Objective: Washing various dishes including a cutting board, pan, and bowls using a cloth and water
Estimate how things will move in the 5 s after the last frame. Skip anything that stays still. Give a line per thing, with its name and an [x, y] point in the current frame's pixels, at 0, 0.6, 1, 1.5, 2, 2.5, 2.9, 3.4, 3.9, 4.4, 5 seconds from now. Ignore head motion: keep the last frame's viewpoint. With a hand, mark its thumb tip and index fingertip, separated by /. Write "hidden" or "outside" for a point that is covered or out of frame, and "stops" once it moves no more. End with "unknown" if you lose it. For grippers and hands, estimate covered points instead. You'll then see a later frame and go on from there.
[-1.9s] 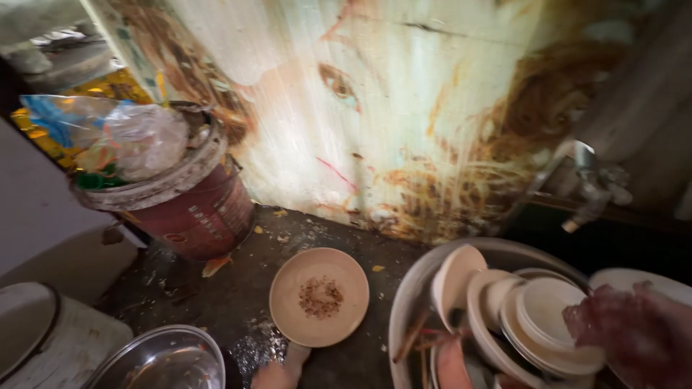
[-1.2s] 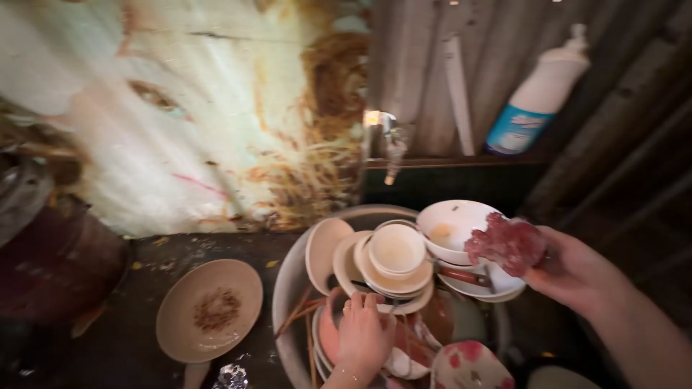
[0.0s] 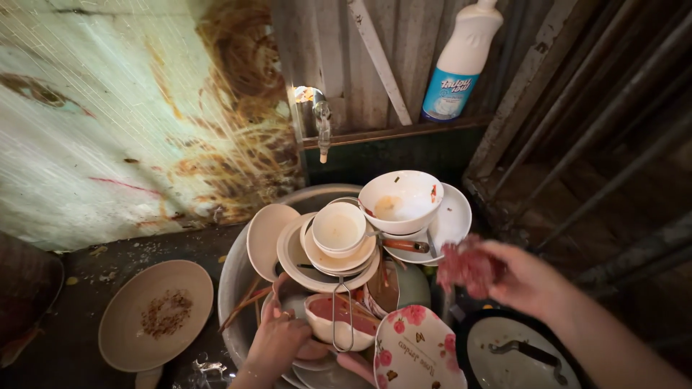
red mesh dishcloth: [468, 268] [410, 318] [380, 321] [348, 325] [341, 304] [331, 276] [336, 241] [323, 238] [323, 221] [322, 215] [315, 223]
pink scalloped saucepan: [301, 319] [287, 326] [290, 299] [292, 268] [274, 203] [283, 200] [319, 222] [334, 214] [331, 196] [337, 188] [329, 199]
left hand: [299, 336]/[300, 340] [290, 311]/[291, 309] [294, 293]/[291, 280] [294, 224]/[302, 195] [324, 273]/[325, 278] [296, 284]/[294, 288] [305, 317]/[291, 334] [310, 310]/[305, 307] [304, 287]/[295, 297] [307, 283]/[291, 295] [299, 298]/[284, 307]
right hand: [473, 245]/[450, 251] [383, 301]/[381, 291] unknown

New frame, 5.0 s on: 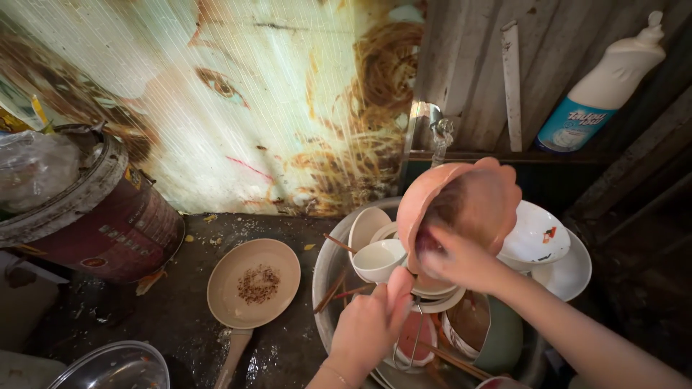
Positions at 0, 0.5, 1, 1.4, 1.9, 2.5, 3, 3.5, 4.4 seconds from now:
red mesh dishcloth: [435, 236] [440, 239] [447, 247] [465, 216] [481, 221] [502, 209] [411, 249] [516, 223] [467, 171]
pink scalloped saucepan: [458, 216] [470, 221] [475, 244] [481, 244] [436, 223] [456, 229] [452, 225] [450, 219] [474, 249]
left hand: [411, 302]/[389, 307] [420, 305]/[402, 301] [423, 322]/[405, 326] [432, 322]/[415, 330] [405, 304]/[389, 328] [421, 299]/[404, 328] [419, 313]/[399, 312] [428, 316]/[419, 312] [436, 327]/[424, 313]
right hand: [432, 254]/[419, 230] [434, 248]/[430, 232] [438, 255]/[433, 238] [458, 229]/[470, 210] [473, 246]/[473, 208] [493, 229]/[505, 173] [400, 258]/[406, 241] [495, 199]/[499, 201] [452, 183]/[448, 165]

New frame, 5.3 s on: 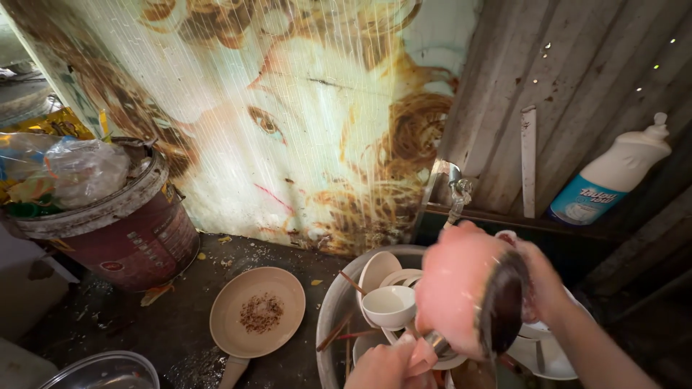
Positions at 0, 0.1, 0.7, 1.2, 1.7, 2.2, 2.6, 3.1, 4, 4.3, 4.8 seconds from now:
red mesh dishcloth: [515, 246] [510, 247] [400, 274] [425, 273] [427, 287] [423, 331] [432, 308] [408, 274] outside outside hidden
pink scalloped saucepan: [471, 292] [454, 276] [436, 259] [384, 242] [388, 232] [373, 254] [335, 247] [281, 221] hidden hidden hidden
left hand: [415, 373]/[409, 357] [419, 365]/[408, 357] [417, 359]/[419, 337] [403, 330]/[393, 323] [423, 357]/[397, 317] [379, 306]/[378, 306] [330, 289]/[337, 293] [359, 252]/[348, 248] unknown
right hand: [505, 238]/[500, 244] [502, 242]/[495, 248] [398, 272]/[388, 266] [418, 274]/[420, 258] [388, 312]/[397, 306] [417, 318]/[423, 312] [434, 348]/[422, 331] [388, 301]/[390, 269] outside outside unknown

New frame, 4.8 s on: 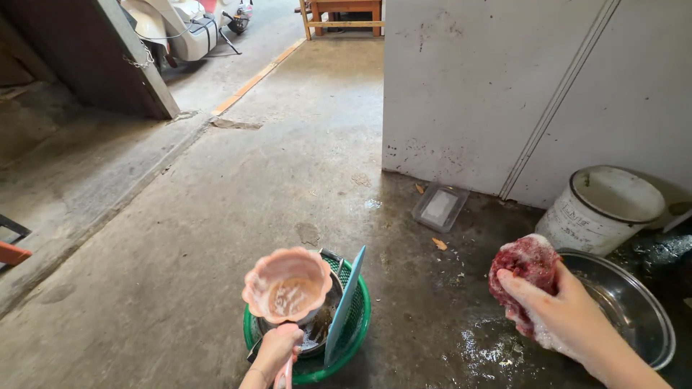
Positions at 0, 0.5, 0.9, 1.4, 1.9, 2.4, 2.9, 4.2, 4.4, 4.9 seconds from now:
red mesh dishcloth: [526, 279] [550, 292] [664, 295] outside hidden hidden hidden hidden hidden hidden
pink scalloped saucepan: [288, 285] [302, 296] [302, 302] hidden hidden hidden hidden hidden hidden hidden
left hand: [300, 336]/[296, 340] [303, 369]/[279, 333] [369, 222]/[362, 201] outside unknown
right hand: [500, 273]/[509, 269] [523, 282]/[530, 277] [642, 276]/[642, 274] outside unknown

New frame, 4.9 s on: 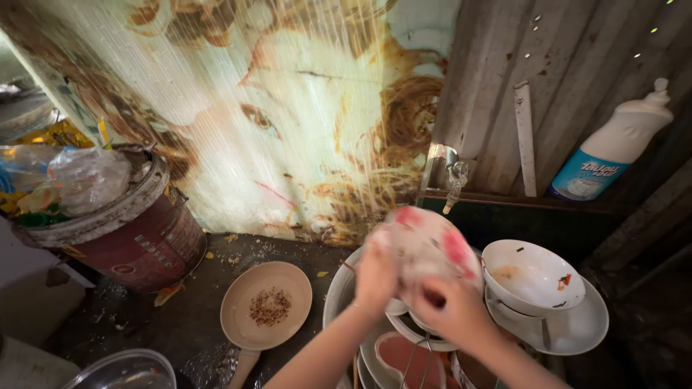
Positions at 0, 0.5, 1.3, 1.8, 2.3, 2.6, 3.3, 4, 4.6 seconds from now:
red mesh dishcloth: [428, 292] [423, 267] [519, 246] [465, 237] [492, 244] [453, 254] [480, 252] [402, 238] [328, 331]
white plate with pink flowers: [428, 257] [452, 272] [443, 241] [462, 258] [457, 270] [471, 237] [438, 309] [364, 177] outside
left hand: [381, 239]/[386, 229] [411, 247]/[413, 246] [427, 231]/[411, 222] [436, 241]/[430, 220] [459, 270]/[455, 252] [449, 280]/[445, 276] [436, 264]/[437, 259] [372, 194]/[359, 189] outside
right hand: [410, 294]/[421, 305] [410, 288]/[411, 261] [499, 222]/[511, 233] [484, 227]/[486, 220] [497, 235]/[497, 212] [434, 251]/[445, 249] [459, 233]/[462, 223] [385, 199]/[389, 193] [316, 283]/[318, 285]

